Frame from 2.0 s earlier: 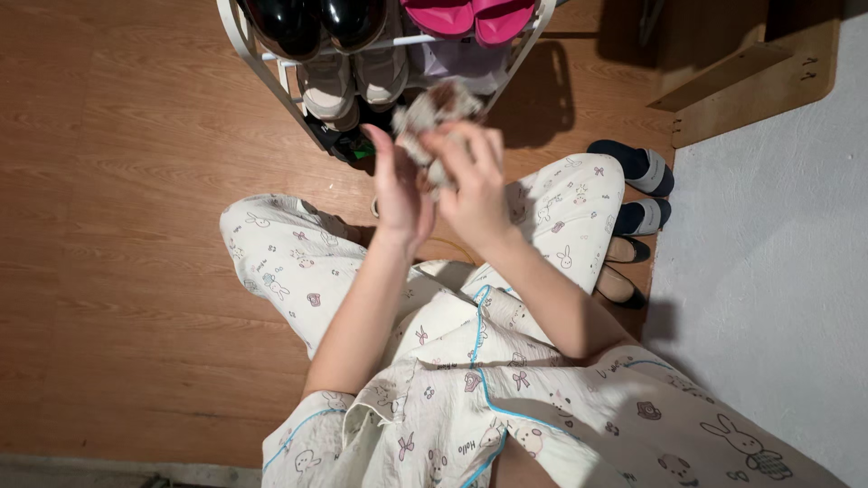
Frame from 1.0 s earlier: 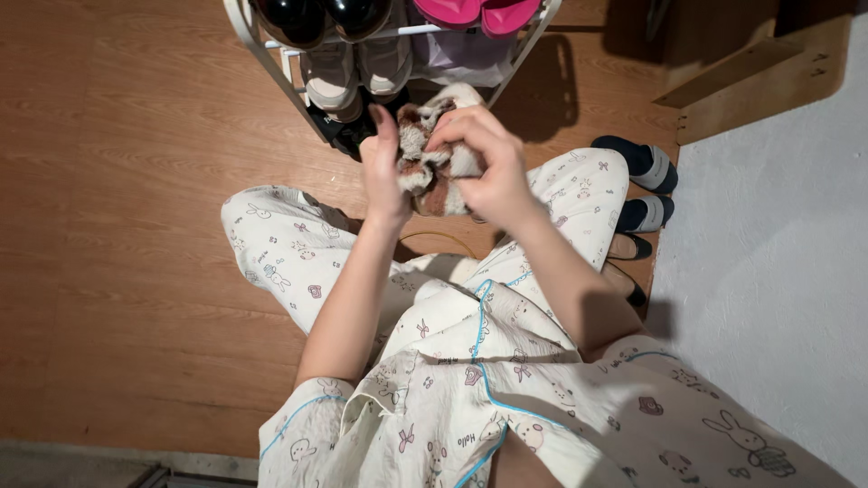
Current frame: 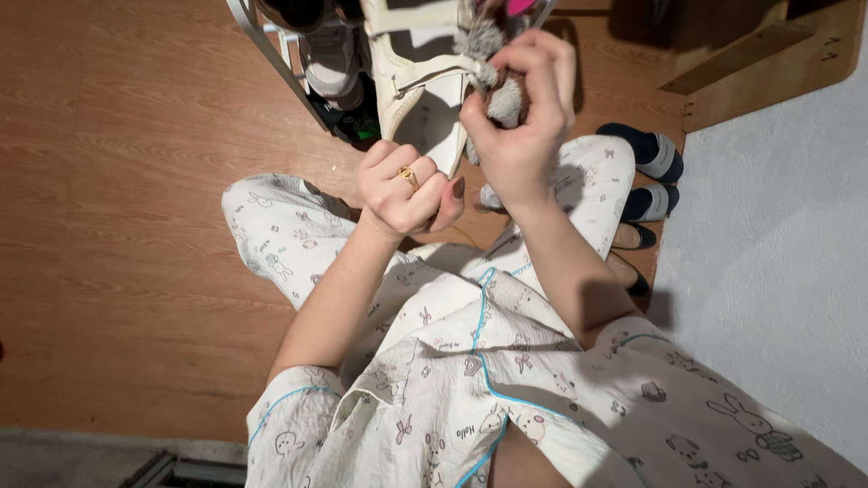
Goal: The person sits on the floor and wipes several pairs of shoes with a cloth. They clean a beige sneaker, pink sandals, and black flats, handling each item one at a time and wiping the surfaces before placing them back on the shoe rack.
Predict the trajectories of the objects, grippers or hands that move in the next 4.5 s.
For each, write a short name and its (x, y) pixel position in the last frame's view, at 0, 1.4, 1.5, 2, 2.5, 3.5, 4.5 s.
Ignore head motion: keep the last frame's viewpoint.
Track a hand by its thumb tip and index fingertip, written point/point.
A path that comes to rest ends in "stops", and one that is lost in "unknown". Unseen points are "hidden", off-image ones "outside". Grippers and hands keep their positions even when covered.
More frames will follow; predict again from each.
grey and brown cloth: (496, 81) (507, 80) (503, 79) (493, 89) (443, 123) (450, 89) (442, 142)
beige strapped sneaker: (423, 70) (438, 57) (437, 60) (444, 58) (387, 59) (422, 65) (367, 76)
left hand: (452, 172)/(426, 193) (517, 159)/(428, 84) (511, 143)/(419, 74) (498, 134)/(407, 65) (327, 123)/(375, 57) (380, 132)/(417, 73) (266, 130)/(330, 48)
right hand: (477, 89)/(496, 62) (478, 120)/(504, 110) (478, 122)/(500, 116) (466, 127)/(491, 124) (434, 149)/(450, 128) (443, 135)/(441, 98) (441, 168)/(436, 143)

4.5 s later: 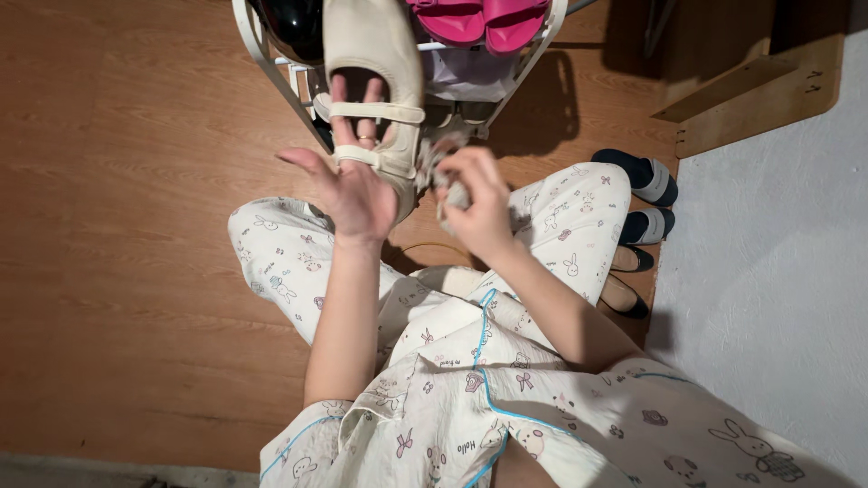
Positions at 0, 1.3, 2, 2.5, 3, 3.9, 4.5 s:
grey and brown cloth: (445, 165) (488, 92) (476, 105) (515, 83) (513, 91) (523, 104) (513, 100)
beige strapped sneaker: (376, 106) (407, 156) (404, 161) (417, 155) (408, 156) (422, 128) (421, 160)
left hand: (282, 155)/(342, 80) (476, 222)/(447, 130) (475, 224)/(457, 169) (480, 228)/(474, 164) (469, 215)/(454, 160) (353, 149)/(420, 118) (429, 182)/(445, 176)
right hand: (444, 189)/(440, 166) (481, 113)/(476, 84) (481, 136)/(465, 111) (513, 112)/(498, 87) (481, 130)/(506, 79) (502, 107)/(519, 85) (500, 101)/(508, 76)

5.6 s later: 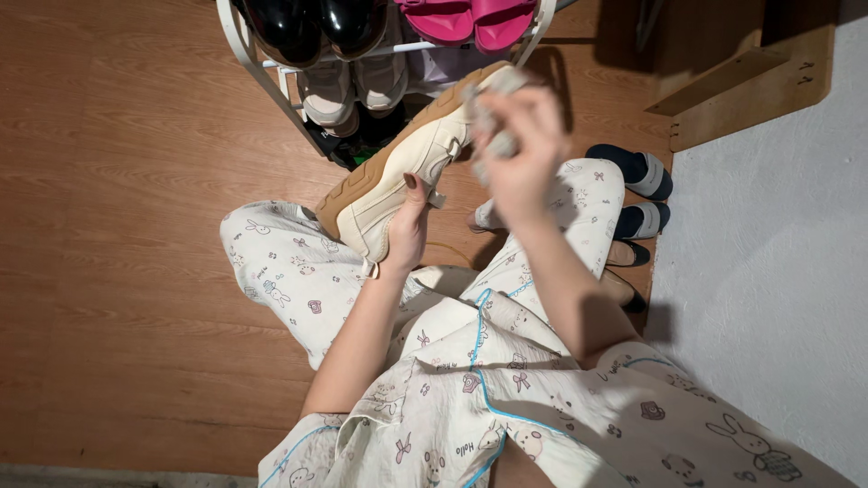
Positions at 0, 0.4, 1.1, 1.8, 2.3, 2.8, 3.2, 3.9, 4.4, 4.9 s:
grey and brown cloth: (494, 117) (507, 108) (485, 122) (440, 134) (443, 124) (475, 101) (476, 109) (514, 98) (444, 172) (462, 188)
beige strapped sneaker: (410, 165) (412, 167) (402, 174) (396, 182) (396, 183) (404, 176) (396, 176) (409, 157) (421, 133) (429, 166)
left hand: (410, 182)/(434, 163) (411, 189)/(433, 176) (411, 182)/(435, 167) (434, 187)/(435, 157) (438, 186)/(439, 164) (435, 189)/(438, 170) (431, 191)/(435, 165) (388, 177)/(415, 147) (384, 143)/(413, 115) (416, 153)/(436, 145)
right hand: (480, 125)/(484, 102) (494, 108)/(502, 83) (470, 135)/(476, 109) (432, 153)/(425, 138) (434, 158)/(421, 142) (467, 121)/(457, 105) (478, 116)/(475, 102) (511, 93)/(524, 75) (424, 197)/(426, 160) (440, 184)/(446, 172)

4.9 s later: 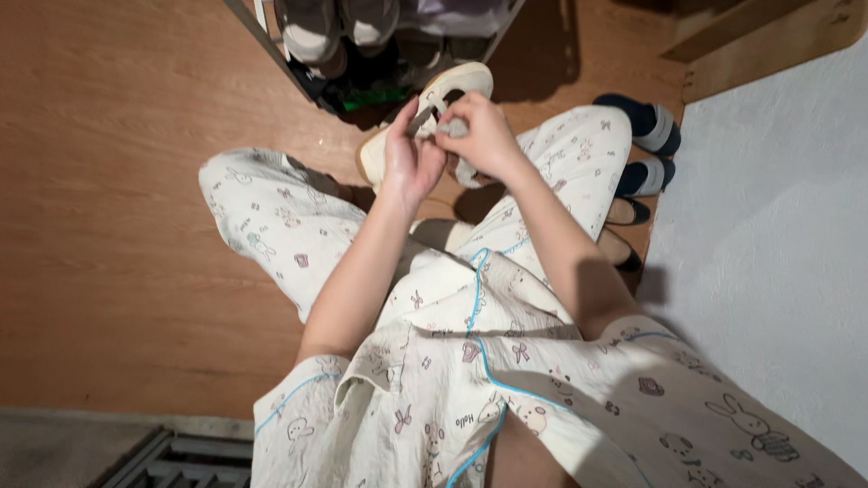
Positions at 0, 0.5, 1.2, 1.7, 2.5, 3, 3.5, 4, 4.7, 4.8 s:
grey and brown cloth: (461, 144) (469, 145) (456, 141) (429, 109) (470, 37) (478, 38) (487, 32) (467, 17) (468, 44) (511, 12)
beige strapped sneaker: (426, 119) (456, 128) (447, 144) (435, 175) stops
pink buckle sandal: outside outside outside outside outside outside outside (418, 195) (399, 187) (390, 154)
left hand: (411, 104)/(434, 96) (423, 131)/(423, 138) (412, 112)/(432, 114) (426, 118)/(416, 100) (440, 33)/(444, 20) (405, 10)/outside outside (417, 70)/(460, 14) (461, 119)/(449, 49) (470, 129)/(448, 66)
right hand: (438, 139)/(445, 126) (447, 141)/(456, 127) (450, 146)/(448, 125) (448, 93)/(436, 81) (463, 56)/(480, 26) (479, 39)/(502, 18) (495, 38)/(515, 9) (472, 67)/(488, 4) (462, 73)/(495, 31) (493, 18)/outside

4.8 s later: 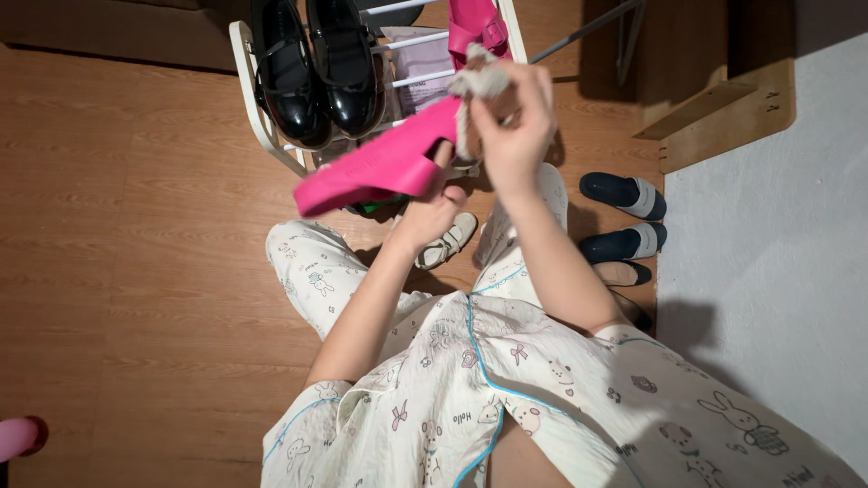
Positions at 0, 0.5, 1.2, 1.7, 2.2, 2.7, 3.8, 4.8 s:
grey and brown cloth: (480, 92) (495, 81) (451, 117) (463, 91) (429, 172) (479, 64) (447, 113) (461, 116)
pink buckle sandal: (385, 160) (390, 173) (363, 185) (386, 140) (375, 107) (410, 130) (423, 155) (409, 159)
left hand: (464, 183)/(446, 141) (469, 200)/(448, 158) (388, 143)/(417, 136) (350, 135)/(411, 92) (302, 110)/(367, 51) (329, 123)/(407, 72) (362, 116)/(414, 114) (430, 135)/(426, 140)
right hand: (469, 98)/(490, 70) (485, 97)/(502, 64) (461, 147)/(451, 117) (468, 115)/(489, 81) (435, 180)/(439, 147) (473, 87)/(489, 53) (461, 130)/(471, 89) (459, 115)/(466, 75)

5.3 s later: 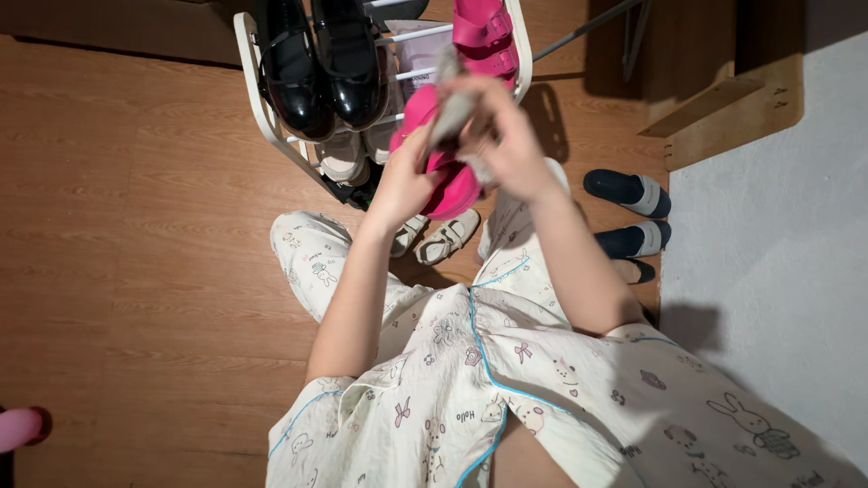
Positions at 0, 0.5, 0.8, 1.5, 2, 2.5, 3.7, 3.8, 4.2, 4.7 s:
grey and brown cloth: (458, 114) (443, 113) (425, 176) (493, 78) (475, 96) (491, 137) (426, 134) (428, 134) (459, 90) (442, 166)
pink buckle sandal: (434, 155) (428, 158) (424, 112) (444, 172) (435, 177) (450, 162) (423, 113) (411, 118) (416, 126) (402, 112)
left hand: (448, 171)/(441, 120) (418, 166)/(433, 142) (418, 159)/(417, 145) (431, 187)/(437, 177) (418, 190)/(433, 174) (423, 190)/(443, 177) (372, 136)/(427, 109) (372, 141)/(418, 107) (374, 149)/(414, 94) (327, 112)/(352, 73)
right hand: (456, 141)/(457, 107) (446, 131)/(450, 112) (449, 183)/(438, 171) (495, 87)/(502, 69) (477, 103)/(483, 91) (472, 165)/(488, 134) (441, 150)/(433, 136) (449, 144)/(435, 131) (462, 119)/(468, 85) (458, 184)/(443, 171)

